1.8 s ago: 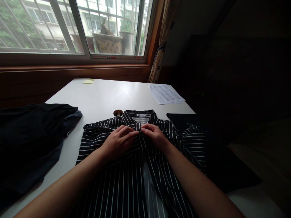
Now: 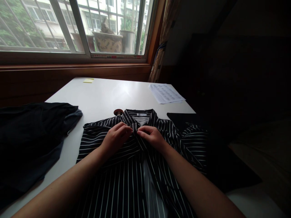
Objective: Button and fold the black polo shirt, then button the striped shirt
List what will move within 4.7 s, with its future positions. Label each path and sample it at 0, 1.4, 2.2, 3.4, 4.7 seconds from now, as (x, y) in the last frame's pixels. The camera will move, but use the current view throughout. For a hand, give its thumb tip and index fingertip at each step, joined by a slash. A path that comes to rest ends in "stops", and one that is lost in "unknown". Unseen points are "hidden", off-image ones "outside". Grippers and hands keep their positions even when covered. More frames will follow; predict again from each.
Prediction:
right hand: (138, 133)/(136, 133) (136, 138)/(136, 135) (138, 133)/(136, 132) (135, 141)/(135, 140) (134, 139)/(135, 133)

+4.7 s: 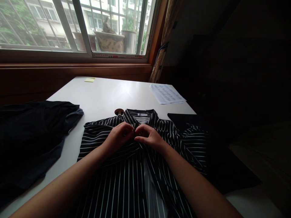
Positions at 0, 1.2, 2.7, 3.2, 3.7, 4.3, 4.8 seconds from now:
black shirt with white stripes: (138, 165) (138, 165) (139, 168) (136, 171) (134, 175) (124, 170) (114, 173)
left hand: (133, 133)/(133, 131) (134, 133)/(136, 132) (123, 121)/(122, 117) unknown
right hand: (135, 139)/(136, 133) (139, 133)/(137, 135) (149, 121)/(145, 120) (152, 121)/(143, 123) (152, 122)/(143, 124) (146, 122)/(140, 130) (121, 131)/(121, 139)

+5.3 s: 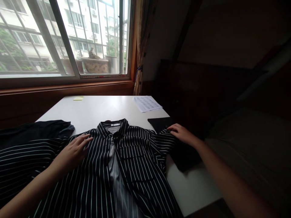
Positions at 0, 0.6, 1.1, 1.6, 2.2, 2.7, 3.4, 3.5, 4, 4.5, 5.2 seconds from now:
black shirt with white stripes: (106, 171) (107, 168) (107, 166) (106, 165) (106, 166) (107, 165) (106, 167) (106, 168) (107, 165) (106, 165) (107, 163)
left hand: (89, 149)/(93, 138) (132, 147)/(134, 139) (128, 146)/(131, 137) (127, 145)/(130, 136) (127, 145)/(130, 136) (128, 146)/(131, 138) (124, 144)/(128, 136) (122, 142)/(127, 135) (121, 139)/(122, 139) (124, 157)/(124, 152) (127, 151)/(128, 149)
right hand: (171, 132)/(167, 130) (178, 139)/(174, 139) (177, 129)/(177, 127) (182, 149)/(183, 141) (178, 155)/(181, 159) (179, 127)/(178, 126) (137, 144)/(135, 137) (135, 146)/(133, 138) (131, 152)/(132, 146) (134, 145)/(132, 144) (135, 140)/(134, 139)

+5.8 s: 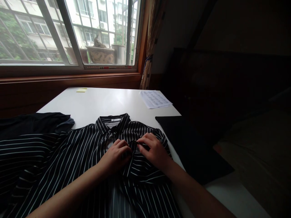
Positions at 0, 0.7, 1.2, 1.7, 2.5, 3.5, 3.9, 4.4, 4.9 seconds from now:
left hand: (130, 155)/(132, 153) (130, 152)/(131, 153) (128, 150)/(128, 151) (129, 152)/(129, 153) (128, 151)/(130, 145) (128, 150)/(130, 148) (129, 151)/(131, 150) (129, 152)/(131, 151) (129, 152)/(130, 153)
right hand: (139, 145)/(137, 144) (135, 148)/(133, 150) (134, 152)/(132, 150) (133, 153)/(132, 154) (133, 153)/(132, 153) (134, 151)/(136, 154) (135, 153)/(136, 155) stops

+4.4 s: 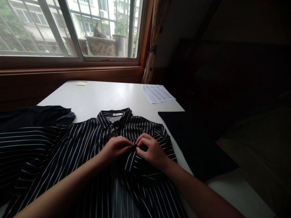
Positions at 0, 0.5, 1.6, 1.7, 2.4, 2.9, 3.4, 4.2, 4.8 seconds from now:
right hand: (138, 148)/(139, 150) (137, 149)/(138, 150) (136, 148)/(137, 144) (136, 149)/(137, 142) (135, 149)/(135, 146) (136, 149)/(135, 147) (136, 149)/(135, 147) (137, 148)/(136, 146) (141, 149)/(137, 150)

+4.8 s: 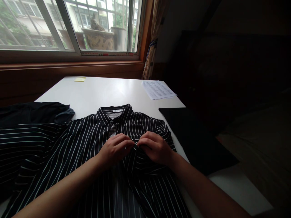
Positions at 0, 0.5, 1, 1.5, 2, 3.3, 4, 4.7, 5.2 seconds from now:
left hand: (132, 147)/(135, 145) (131, 148)/(134, 146) (130, 149)/(135, 147) (131, 151)/(135, 149) (131, 151)/(135, 149) (131, 148)/(131, 143) (131, 148)/(132, 138) (131, 144)/(130, 133) (129, 142)/(130, 135)
right hand: (142, 145)/(138, 146) (143, 146)/(139, 147) (143, 149)/(139, 148) (142, 151)/(137, 149) (141, 151)/(138, 149) (144, 136)/(142, 134) (144, 135)/(143, 134) (142, 137)/(140, 132) (143, 134)/(141, 130)

